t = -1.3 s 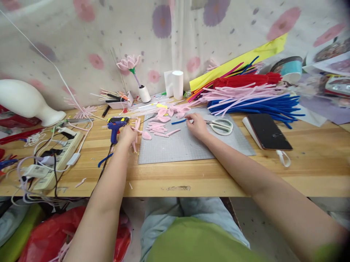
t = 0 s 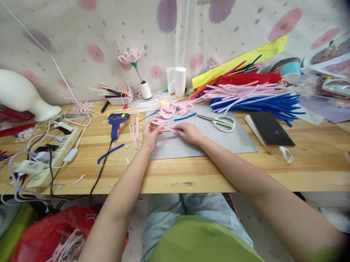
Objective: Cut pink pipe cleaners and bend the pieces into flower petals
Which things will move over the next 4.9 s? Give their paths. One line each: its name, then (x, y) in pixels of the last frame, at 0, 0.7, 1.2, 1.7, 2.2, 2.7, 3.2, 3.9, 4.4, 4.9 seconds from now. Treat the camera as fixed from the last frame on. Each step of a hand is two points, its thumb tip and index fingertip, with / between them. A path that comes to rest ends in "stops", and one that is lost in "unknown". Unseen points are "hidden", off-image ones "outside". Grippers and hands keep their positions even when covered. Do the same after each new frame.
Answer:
long pink pipe cleaner bunch: (164, 127) (167, 142) (172, 145) (169, 145) (168, 139) (169, 133) (170, 135) (167, 127) (172, 126) (166, 127)
short pink pipe cleaner piece: (172, 135) (174, 130) (176, 130) (177, 131) (178, 133) (184, 128) (181, 134) hidden hidden hidden
left hand: (163, 127)/(160, 122) (163, 125)/(162, 127) (177, 133)/(171, 129) (176, 132)/(170, 130) (161, 115)/(164, 122) (157, 114)/(162, 118) (160, 110)/(165, 120) (149, 108)/(158, 114) (177, 127)/(174, 122) (163, 122)/(159, 122)
right hand: (175, 131)/(172, 131) (180, 129)/(179, 128) (175, 130)/(176, 127) (175, 128)/(173, 120) (175, 124)/(176, 120) (181, 124)/(178, 119) (175, 129)/(177, 123) (172, 136)/(169, 135) (175, 135)/(175, 128) (178, 129)/(179, 127)

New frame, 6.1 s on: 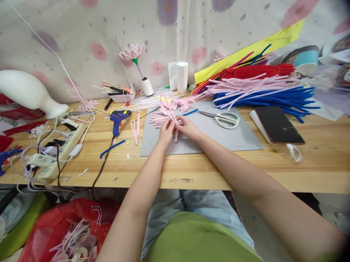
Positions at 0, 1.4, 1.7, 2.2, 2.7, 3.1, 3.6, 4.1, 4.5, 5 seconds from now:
long pink pipe cleaner bunch: (174, 122) (181, 118) (184, 116) (182, 116) (183, 115) (185, 115) (183, 115) (184, 114) (187, 111) (183, 114)
left hand: (175, 119)/(175, 119) (176, 121)/(174, 122) (175, 119)/(173, 122) (178, 121)/(176, 124) (178, 129)/(177, 125) (177, 128)/(176, 125) (178, 130)/(178, 125) (179, 125)/(179, 128) (177, 126)/(179, 130) (180, 126)/(179, 126)
right hand: (170, 126)/(173, 123) (178, 122)/(179, 122) (178, 120)/(178, 120) (178, 120)/(177, 122) (182, 117)/(182, 122) (185, 115)/(185, 121) (182, 116)/(183, 121) (178, 119)/(181, 124) (181, 115)/(183, 121) (179, 118)/(183, 124)

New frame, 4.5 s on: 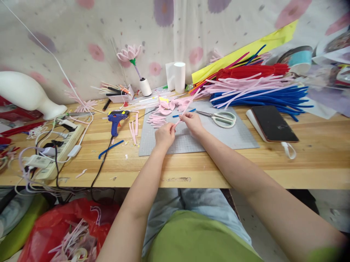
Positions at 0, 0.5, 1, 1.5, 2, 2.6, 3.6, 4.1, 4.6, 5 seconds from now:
long pink pipe cleaner bunch: (184, 111) (181, 114) (176, 117) (177, 124) (185, 114) (183, 119) (180, 116) (165, 120) (143, 116) (148, 112)
left hand: (175, 126)/(176, 130) (178, 125)/(177, 126) (172, 127)/(174, 131) (175, 125)/(178, 129) (179, 125)/(179, 128) (181, 127)/(178, 131) (177, 128)/(174, 132) (168, 122)/(165, 126) (150, 116)/(150, 119) (156, 118)/(155, 122)
right hand: (179, 115)/(180, 121) (176, 118)/(181, 124) (200, 100)/(202, 98) (173, 122)/(176, 123) (178, 116)/(183, 119) (182, 112)/(187, 115) (173, 120)/(175, 123) (208, 97)/(207, 101) (168, 128)/(167, 126) (171, 124)/(172, 126)

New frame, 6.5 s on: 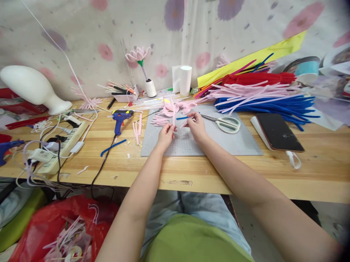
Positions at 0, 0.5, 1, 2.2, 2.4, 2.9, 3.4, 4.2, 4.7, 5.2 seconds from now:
long pink pipe cleaner bunch: (173, 116) (184, 116) (181, 113) (179, 117) (178, 117) (179, 116) (184, 121) (175, 125) (172, 129) (166, 124)
short pink pipe cleaner piece: (185, 122) (190, 116) (182, 121) (175, 128) hidden hidden hidden hidden hidden hidden
left hand: (175, 124)/(175, 128) (181, 132)/(181, 134) (178, 129)/(178, 130) (177, 129)/(177, 127) (177, 129)/(179, 127) (177, 129)/(178, 130) (173, 128)/(175, 128) (180, 127)/(177, 128) (173, 125)/(171, 126) (170, 123)/(163, 122)
right hand: (186, 119)/(188, 116) (188, 115)/(192, 114) (183, 122)/(184, 117) (178, 131)/(178, 124) (178, 129)/(178, 124) (178, 126)/(181, 126) (185, 118)/(188, 120) (173, 124)/(176, 125) (177, 126)/(180, 130) (170, 133)/(172, 129)

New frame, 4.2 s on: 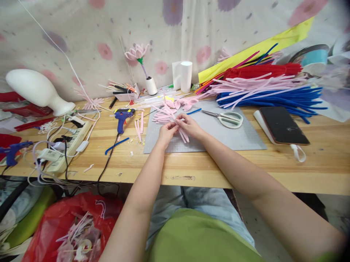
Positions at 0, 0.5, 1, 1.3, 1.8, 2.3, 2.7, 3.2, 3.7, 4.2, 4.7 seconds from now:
long pink pipe cleaner bunch: (176, 122) (173, 126) (168, 121) (166, 122) (164, 121) (163, 122) (171, 122) (167, 127) (172, 127) (184, 116) (190, 113)
left hand: (181, 124)/(179, 125) (174, 122)/(172, 123) (172, 120)/(164, 119) (170, 120)/(164, 119) (162, 117)/(163, 119) (159, 117)/(159, 119) (170, 117)/(172, 119) (162, 119)/(165, 120) (171, 118)/(174, 120) (180, 123)/(183, 128) (183, 125)/(185, 128)
right hand: (175, 121)/(177, 122) (178, 123)/(181, 126) (172, 130)/(174, 125) (172, 128)/(175, 132) (172, 125)/(176, 132) (169, 126)/(174, 132) (173, 122)/(177, 130) (170, 130)/(175, 134) (172, 127)/(175, 133) (179, 119)/(181, 124) (185, 116)/(186, 120)

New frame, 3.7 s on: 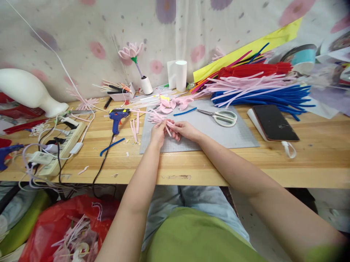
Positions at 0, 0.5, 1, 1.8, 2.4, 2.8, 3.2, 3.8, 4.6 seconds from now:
long pink pipe cleaner bunch: (167, 127) (179, 115) (186, 112) (152, 113) (144, 117) (149, 113) (170, 116) (175, 112) (177, 115)
short pink pipe cleaner piece: hidden hidden hidden hidden (160, 121) (165, 120) (175, 121) (185, 116) (182, 121)
left hand: (167, 118)/(169, 120) (176, 122)/(178, 127) (179, 124)/(181, 127) (155, 117)/(159, 119) (146, 117)/(150, 120) (154, 116)/(156, 121) (173, 123)/(171, 126) (173, 123)/(174, 128) (175, 127)/(174, 133)
right hand: (167, 127)/(171, 133) (175, 118)/(177, 124) (180, 115)/(182, 120) (178, 112)/(177, 117) (163, 118)/(162, 117) (169, 119)/(171, 119) (176, 120)/(178, 117) (187, 114)/(189, 113) (182, 117)/(183, 116)

